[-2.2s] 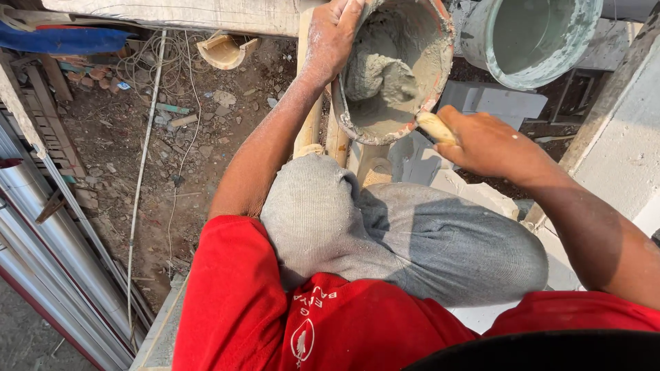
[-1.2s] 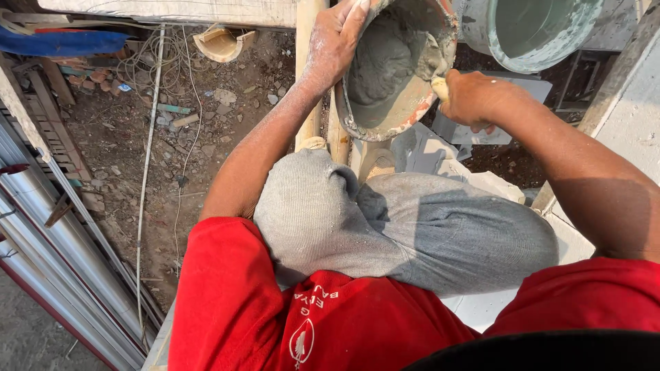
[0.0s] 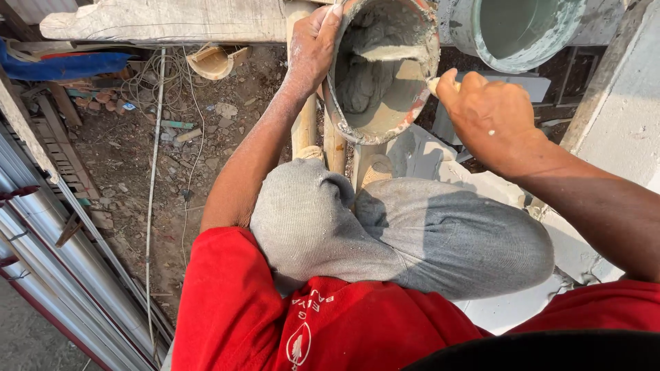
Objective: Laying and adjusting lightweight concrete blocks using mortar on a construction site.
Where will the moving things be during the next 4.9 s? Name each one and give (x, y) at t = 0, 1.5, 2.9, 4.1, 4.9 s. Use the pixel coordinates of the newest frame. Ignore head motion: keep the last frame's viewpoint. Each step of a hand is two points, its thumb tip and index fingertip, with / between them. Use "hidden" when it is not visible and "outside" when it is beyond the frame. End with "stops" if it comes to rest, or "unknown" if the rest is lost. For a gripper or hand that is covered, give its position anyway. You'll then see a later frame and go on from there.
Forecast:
orange mortar bucket: (382, 68) (377, 66) (380, 66) (366, 74) (442, 49)
wooden-handled trowel: (418, 64) (387, 118) (389, 93) (424, 127) (506, 302)
left hand: (337, 12)/(347, 17) (334, 11)/(344, 12) (339, 8)/(346, 15) (303, 10)/(304, 41) outside/(372, 25)
right hand: (461, 111)/(446, 82) (408, 151)/(413, 123) (408, 132)/(416, 111) (442, 155)/(435, 156) (498, 342)/(504, 339)

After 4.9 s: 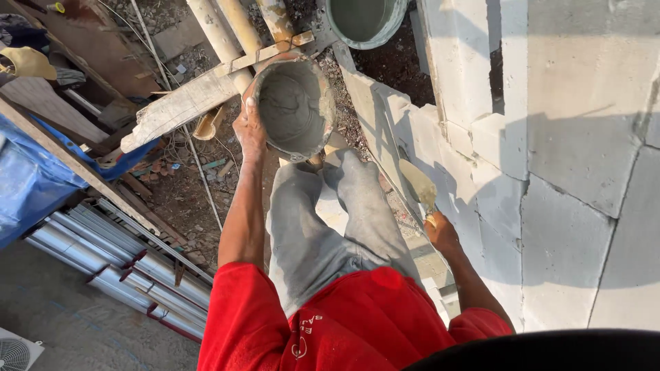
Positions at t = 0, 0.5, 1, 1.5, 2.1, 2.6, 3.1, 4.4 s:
orange mortar bucket: (293, 107) (296, 178) (306, 191) (372, 236) (489, 323) (520, 352) outside outside
wooden-handled trowel: (424, 198) (447, 292) (422, 331) (397, 360) outside (528, 346) outside outside
left hand: (252, 102)/(262, 111) (217, 179)/(237, 180) (206, 204)/(228, 174) (317, 277)/(305, 225) (501, 345)/(470, 301) (522, 344)/(492, 352) outside outside
right hand: (423, 221)/(431, 219) (444, 312)/(449, 305) (417, 352)/(416, 347) (387, 370)/outside outside outside/(520, 363) outside outside

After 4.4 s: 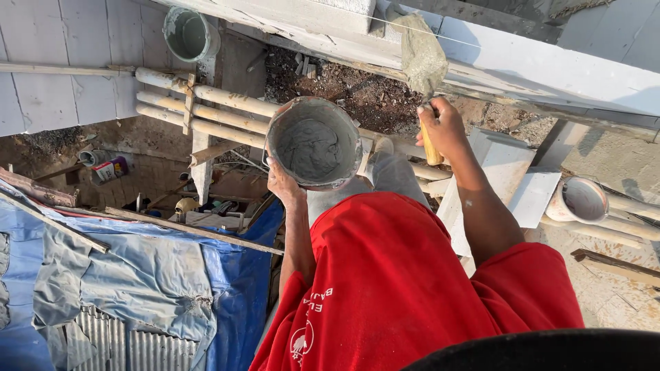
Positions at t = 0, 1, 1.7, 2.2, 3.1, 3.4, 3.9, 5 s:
orange mortar bucket: (313, 143) (375, 143) (397, 135) (361, 145) (382, 143) (412, 149) (431, 146) (372, 146)
wooden-handled trowel: (426, 88) (429, 141) (466, 120) (524, 110) (514, 139) (450, 156) (497, 163) (526, 121)
left hand: (269, 159)/(281, 148) (340, 142)/(344, 164) (349, 132)/(353, 155) (315, 148)/(329, 161) (341, 139)/(345, 162) (384, 138)/(377, 161) (391, 132)/(382, 157) (330, 140)/(330, 164)
right hand: (420, 109)/(425, 110) (439, 168)/(447, 161) (478, 152)/(482, 149) (510, 143)/(527, 132) (501, 161)/(496, 166) (451, 184)/(460, 182) (501, 195)/(492, 194) (530, 136)/(508, 135)

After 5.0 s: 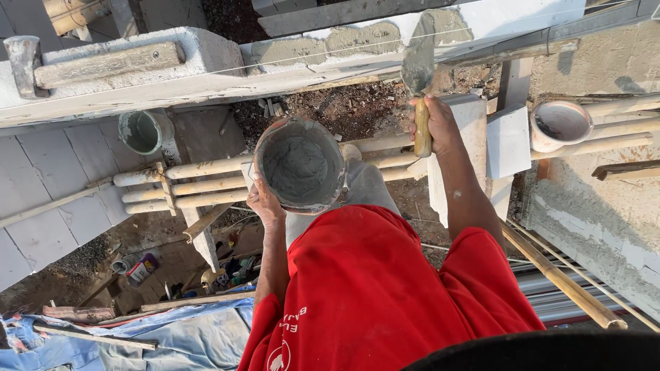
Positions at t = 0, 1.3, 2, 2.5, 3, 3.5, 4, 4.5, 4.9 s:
orange mortar bucket: (299, 165) (333, 155) (303, 150) (219, 186) (201, 204) (232, 198) (247, 190) (266, 186) (268, 184)
wooden-handled trowel: (420, 85) (358, 154) (344, 156) (265, 95) (272, 96) (272, 84) (322, 133) (476, 76) (469, 113)
left hand: (255, 176)/(268, 196) (303, 155)/(307, 176) (260, 161)/(275, 177) (178, 209)/(196, 199) (156, 233)/(170, 224) (188, 220)/(205, 212) (201, 211)/(216, 205) (216, 206)/(228, 200) (220, 206)/(230, 197)
right hand: (430, 96)/(413, 104) (374, 172)/(381, 165) (352, 184)/(357, 189) (244, 133)/(253, 127) (240, 134)/(249, 132) (251, 134)/(262, 131) (321, 171)/(325, 164) (453, 102)/(468, 93) (446, 134)/(455, 133)

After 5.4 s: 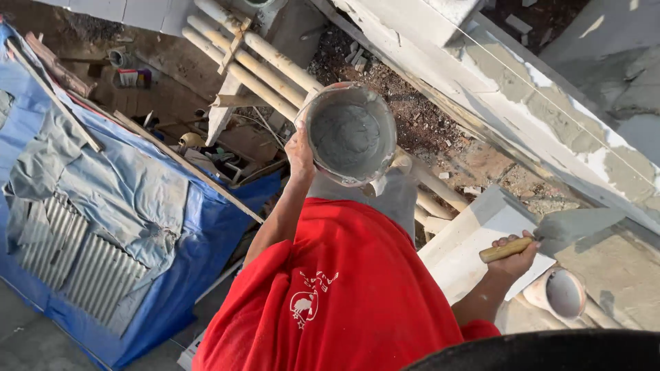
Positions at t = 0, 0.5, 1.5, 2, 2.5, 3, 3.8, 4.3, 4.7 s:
orange mortar bucket: (349, 134) (300, 91) (273, 80) (274, 88) (275, 95) (275, 95) (275, 95) hidden hidden
wooden-handled trowel: (552, 233) (435, 170) (296, 96) (294, 83) (288, 94) (288, 94) (288, 94) hidden hidden
left hand: (298, 123)/(311, 125) (286, 95)/(301, 100) (267, 98)/(274, 104) (271, 117)/(276, 118) (280, 129)/(282, 139) (281, 137)/(286, 139) (354, 115)/(348, 119) (414, 143)/(406, 140) (454, 178)/(446, 171)
right hand: (539, 241)/(523, 231) (447, 223)/(445, 221) (293, 98)/(294, 97) (296, 89)/(297, 82) (319, 103)/(321, 91) (458, 165)/(457, 167) (373, 261)/(371, 260) (335, 257)/(331, 255) (361, 258)/(357, 254)

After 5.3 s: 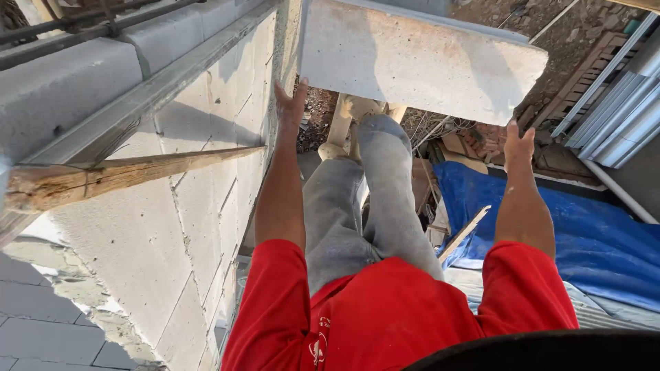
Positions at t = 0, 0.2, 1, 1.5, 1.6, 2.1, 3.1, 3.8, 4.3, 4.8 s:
long white concrete block: (418, 62) (421, 76) (415, 75) (428, 67) (423, 73) (386, 103) outside outside outside (58, 354)
left hand: (307, 81)/(276, 82) (318, 83)/(300, 72) (314, 61)/(285, 68) (364, 77)/(385, 48) (355, 79)/(377, 56) (326, 158)/(313, 126) outside unknown
right hand: (510, 123)/(533, 127) (524, 107)/(522, 111) (550, 74)/(555, 80) (480, 107)/(509, 63) (479, 109)/(499, 65) (428, 92)/(406, 69) outside outside outside outside

